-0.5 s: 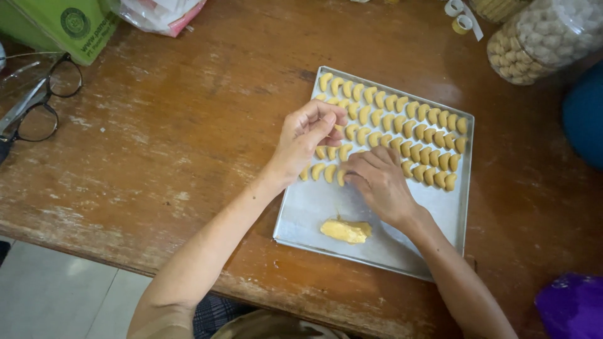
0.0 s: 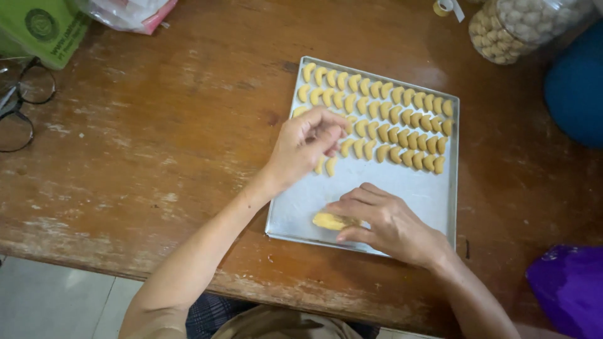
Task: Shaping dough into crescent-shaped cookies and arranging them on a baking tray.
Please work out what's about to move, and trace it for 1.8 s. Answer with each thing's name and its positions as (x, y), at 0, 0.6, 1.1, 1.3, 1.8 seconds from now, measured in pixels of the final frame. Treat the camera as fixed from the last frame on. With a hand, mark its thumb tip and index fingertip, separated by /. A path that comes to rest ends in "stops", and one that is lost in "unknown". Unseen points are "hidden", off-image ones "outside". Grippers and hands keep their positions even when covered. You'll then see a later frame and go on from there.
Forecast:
small piece of yellow dough: hidden (352, 207) (357, 207) (360, 203) (368, 180)
left hand: (340, 129)/(348, 124) (351, 218)/(351, 192) (344, 220)/(350, 191) (349, 210)/(351, 193) (366, 197)/(372, 168)
right hand: (332, 238)/(328, 210) (347, 216)/(341, 206) (355, 215)/(350, 206) (356, 211)/(353, 200) (378, 182)/(371, 174)

